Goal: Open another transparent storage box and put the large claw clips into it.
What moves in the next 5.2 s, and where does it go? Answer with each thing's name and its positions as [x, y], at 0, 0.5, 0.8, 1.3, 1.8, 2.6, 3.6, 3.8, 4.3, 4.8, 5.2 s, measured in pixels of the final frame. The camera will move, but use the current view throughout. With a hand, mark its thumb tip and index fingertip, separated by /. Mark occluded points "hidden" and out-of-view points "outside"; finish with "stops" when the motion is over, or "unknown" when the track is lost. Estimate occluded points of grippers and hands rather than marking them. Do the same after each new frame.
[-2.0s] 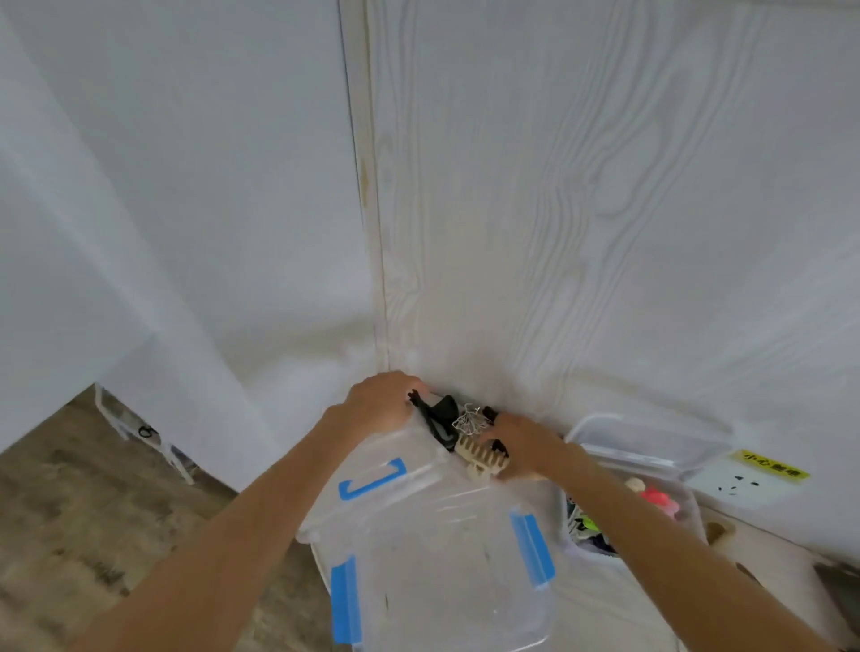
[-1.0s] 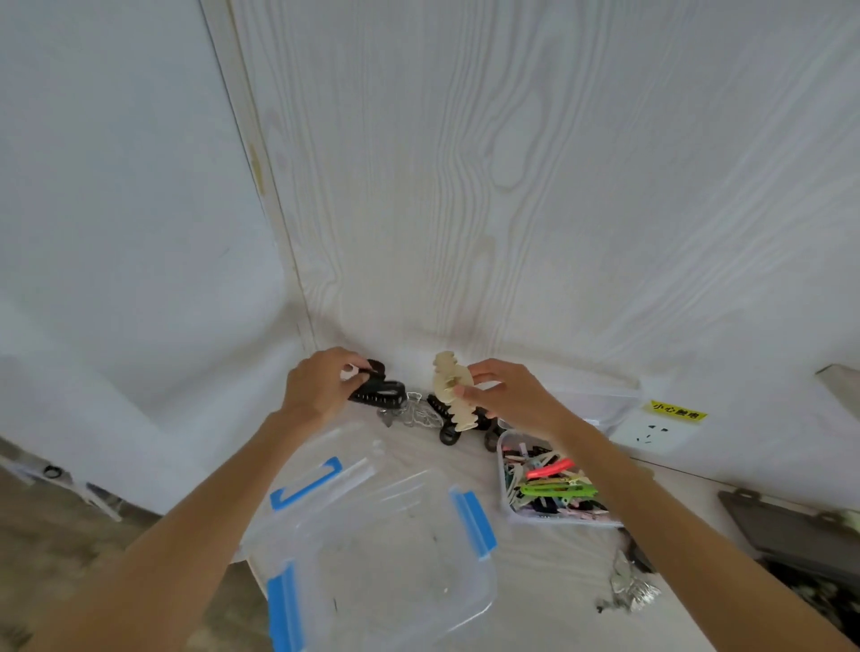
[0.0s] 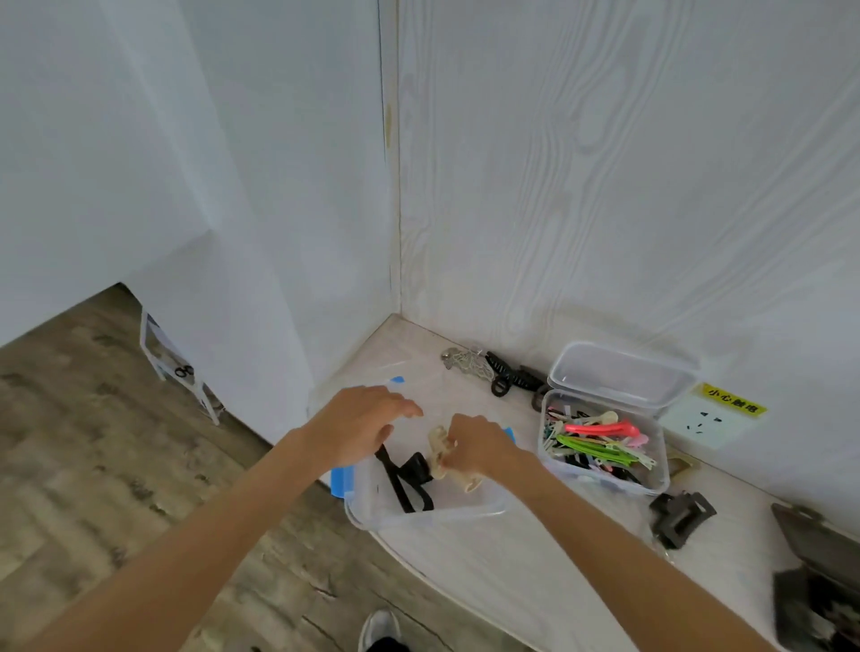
silver openwork butterfly claw clip: [466, 362] [466, 362] [478, 364] [457, 329] [415, 415] [411, 479] stops
black looped claw clip: [505, 375] [505, 375] [495, 381] [493, 361] [467, 435] [477, 477] stops
shiny silver claw clip: [645, 558] [645, 558] [645, 558] [645, 558] [645, 558] [645, 558] [491, 493] [422, 437] hidden hidden hidden
gray rectangular claw clip: [681, 518] [681, 518] [681, 518] [681, 518] [681, 518] [681, 518] [612, 488] [478, 440] [447, 482] stops
tan arched claw clip: [680, 467] [680, 467] [680, 467] [680, 467] [680, 467] [680, 467] [680, 467] [680, 467] [680, 467] [680, 467] [728, 514]
left hand: [394, 418]/[426, 407] [417, 335]/[437, 333] [463, 354]/[487, 339] [453, 330]/[459, 310] [434, 418]/[406, 435] [620, 523]/[635, 522] [512, 464]/[502, 464] [435, 428]/[419, 433] [440, 427]/[443, 427] [548, 423]/[525, 416] [543, 439]/[529, 424]
right hand: [444, 458]/[450, 440] [511, 351]/[497, 355] [514, 390]/[509, 357] [515, 362]/[505, 341] [482, 441]/[466, 413] [728, 534]/[701, 515] [608, 488]/[622, 499] [467, 448]/[512, 462] [535, 445]/[534, 454] [686, 510]/[674, 444] [721, 538]/[739, 515]

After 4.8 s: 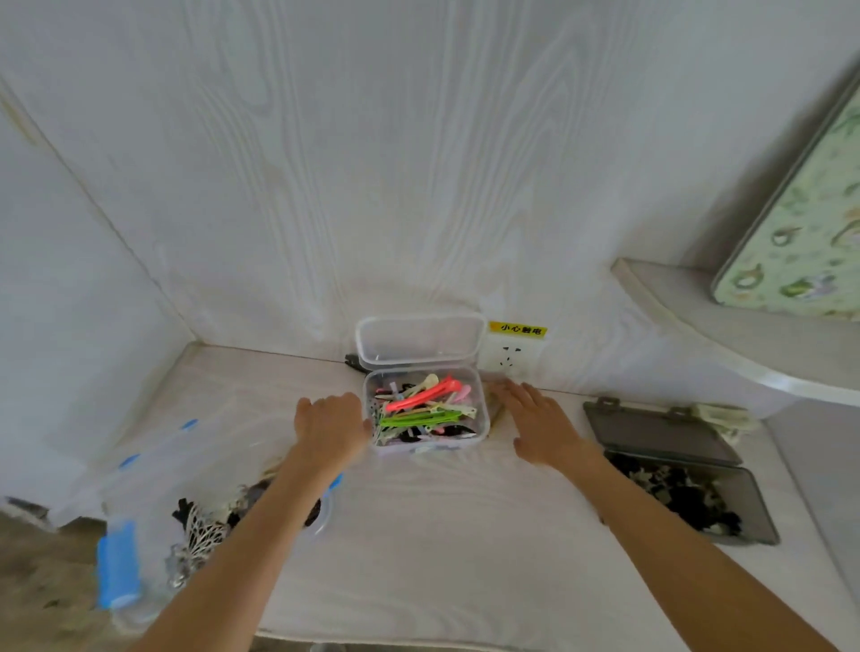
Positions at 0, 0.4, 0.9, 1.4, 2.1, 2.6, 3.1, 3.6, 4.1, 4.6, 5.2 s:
tan arched claw clip: [496, 403] [536, 435] [459, 422] [468, 402] [404, 401] [248, 509] [245, 515] stops
dark brown claw clip: [355, 363] [355, 363] [355, 363] [355, 363] [314, 370] [191, 536] [198, 541] hidden hidden hidden hidden
cream rectangular claw clip: [726, 419] [726, 419] [726, 419] [726, 419] [726, 419] [726, 419] [726, 419] [726, 419] [726, 419] [726, 419] [748, 468]
small clear hinged box of colorful clips: [425, 410] [427, 411] [427, 428] [449, 446] stops
smoky gray hinged box of small clips: [688, 497] [688, 497] [688, 497] [688, 497] [688, 497] [688, 497] [688, 497] [688, 497] [633, 491] [586, 504] [604, 506]
left hand: [368, 409]/[348, 409] [371, 426]/[357, 415] [372, 447]/[363, 442] [357, 388]/[357, 395] [292, 373]/[296, 373] [184, 516]/[181, 497] [213, 519]/[193, 499] [375, 429]/[380, 429] [633, 456]/[635, 423] [612, 457]/[598, 447] [618, 454]/[616, 431]
right hand: [518, 439]/[497, 382] [539, 458]/[548, 431] [461, 441]/[470, 408] [467, 418]/[487, 394] [401, 419]/[407, 382] [277, 472]/[231, 471] [262, 483]/[229, 454] [466, 444]/[448, 446] [737, 490]/[748, 457] [747, 460]/[741, 434] [746, 468]/[743, 464]

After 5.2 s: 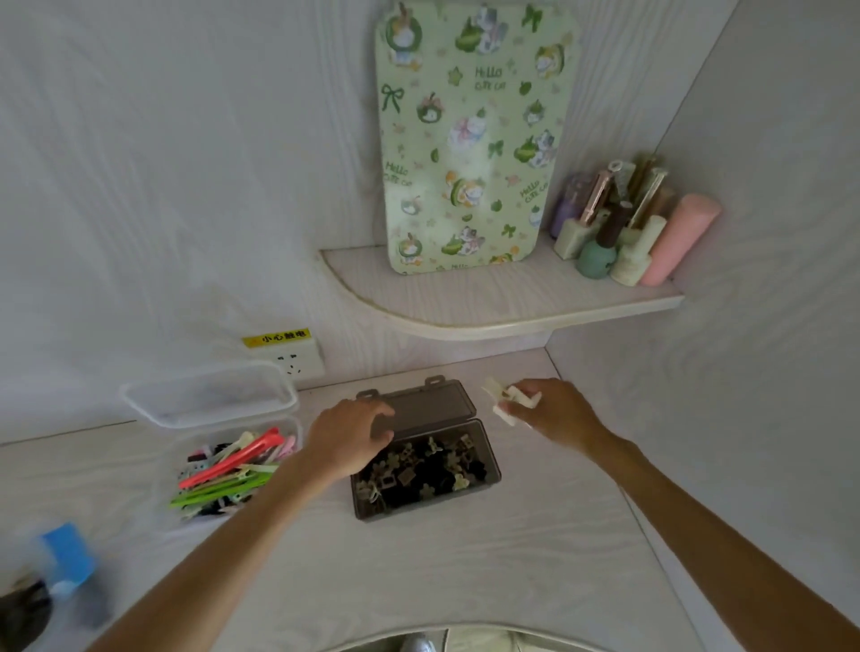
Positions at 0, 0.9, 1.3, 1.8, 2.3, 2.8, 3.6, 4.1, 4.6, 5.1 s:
cream rectangular claw clip: [509, 398] outside [15, 605] [23, 592] [23, 592] [23, 592] hidden hidden hidden hidden
clear storage box with blue latches: [40, 591] [40, 591] [40, 591] [40, 591] [40, 591] [40, 591] [11, 635] outside outside outside
smoky gray hinged box of small clips: [425, 469] [412, 437] stops
left hand: [394, 427]/[397, 404] outside outside outside outside outside outside outside outside outside
right hand: [499, 401]/[504, 396] outside outside/[17, 548] outside outside [14, 566]/[47, 534] [26, 562]/[77, 543] [21, 534]/[62, 511] outside/[19, 452] outside

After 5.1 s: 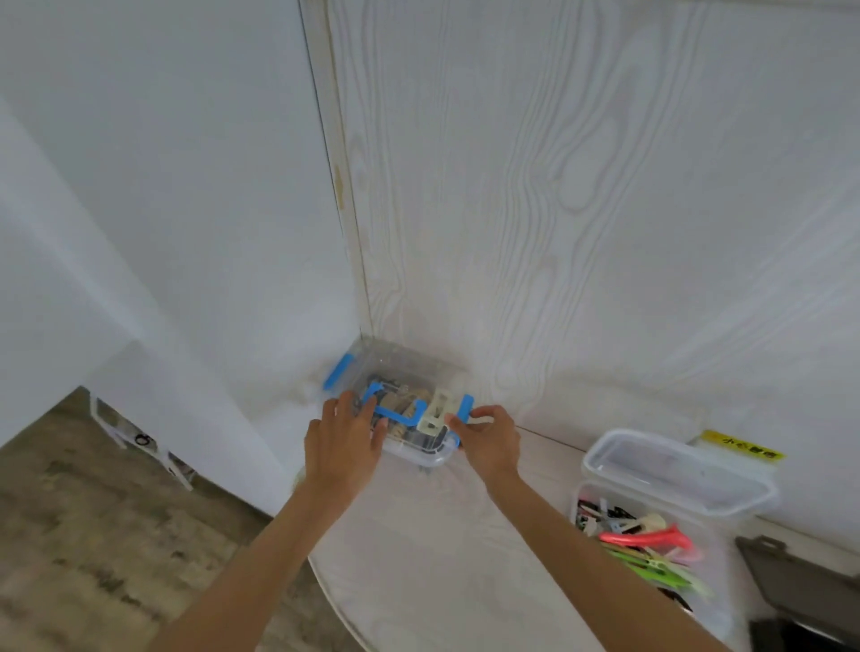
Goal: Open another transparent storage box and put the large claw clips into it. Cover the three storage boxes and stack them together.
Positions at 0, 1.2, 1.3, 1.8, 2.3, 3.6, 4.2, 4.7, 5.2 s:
small clear hinged box of colorful clips: [649, 558] [632, 547] [630, 546] [625, 537] [628, 544] [383, 357] stops
smoky gray hinged box of small clips: [806, 625] [806, 625] [806, 625] [806, 625] [806, 625] [806, 625] [806, 625] [806, 625] [681, 646]
left hand: [382, 414]/[370, 385] [588, 629]/[622, 552] [604, 631]/[624, 549] [603, 608]/[620, 555] [588, 545]/[554, 491] [347, 366]/[337, 385] [359, 401]/[350, 392] [771, 579]/[763, 580] [625, 585]/[626, 555]
right hand: [443, 411]/[468, 418] [676, 647]/[664, 562] outside/[661, 566] [668, 631]/[660, 564] [734, 573]/[733, 545] [428, 381]/[446, 391] [520, 428]/[508, 424] outside [842, 646]/outside

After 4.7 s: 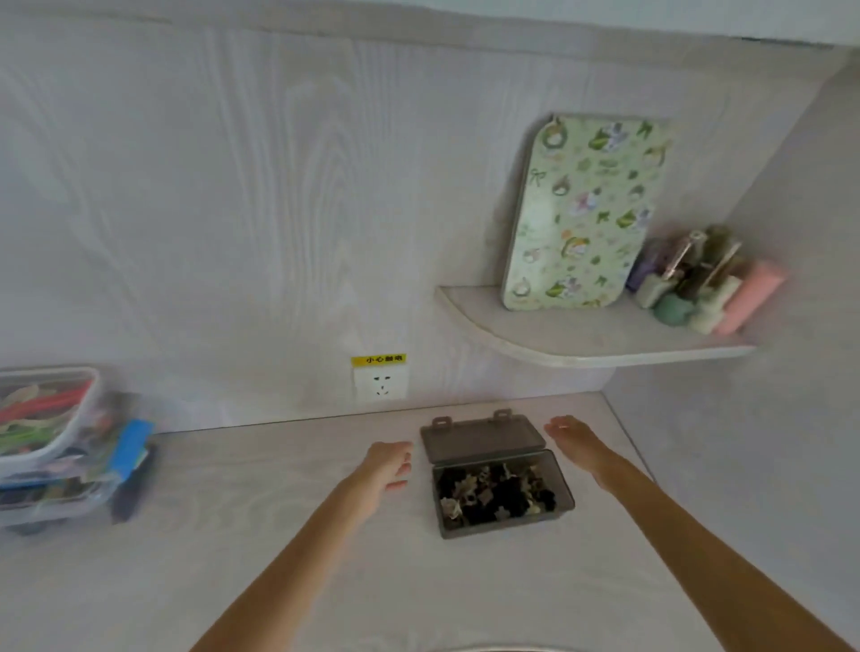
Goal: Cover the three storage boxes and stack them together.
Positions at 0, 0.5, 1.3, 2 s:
smoky gray hinged box of small clips: [501, 492] [394, 530] [368, 497] [371, 494]
left hand: [411, 445]/[414, 448] [327, 510]/[335, 485] [340, 521]/[342, 474] [297, 521]/[299, 528]
right hand: [545, 427]/[547, 427] [461, 464]/[449, 477] [407, 508]/[390, 468] [422, 482]/[430, 496]

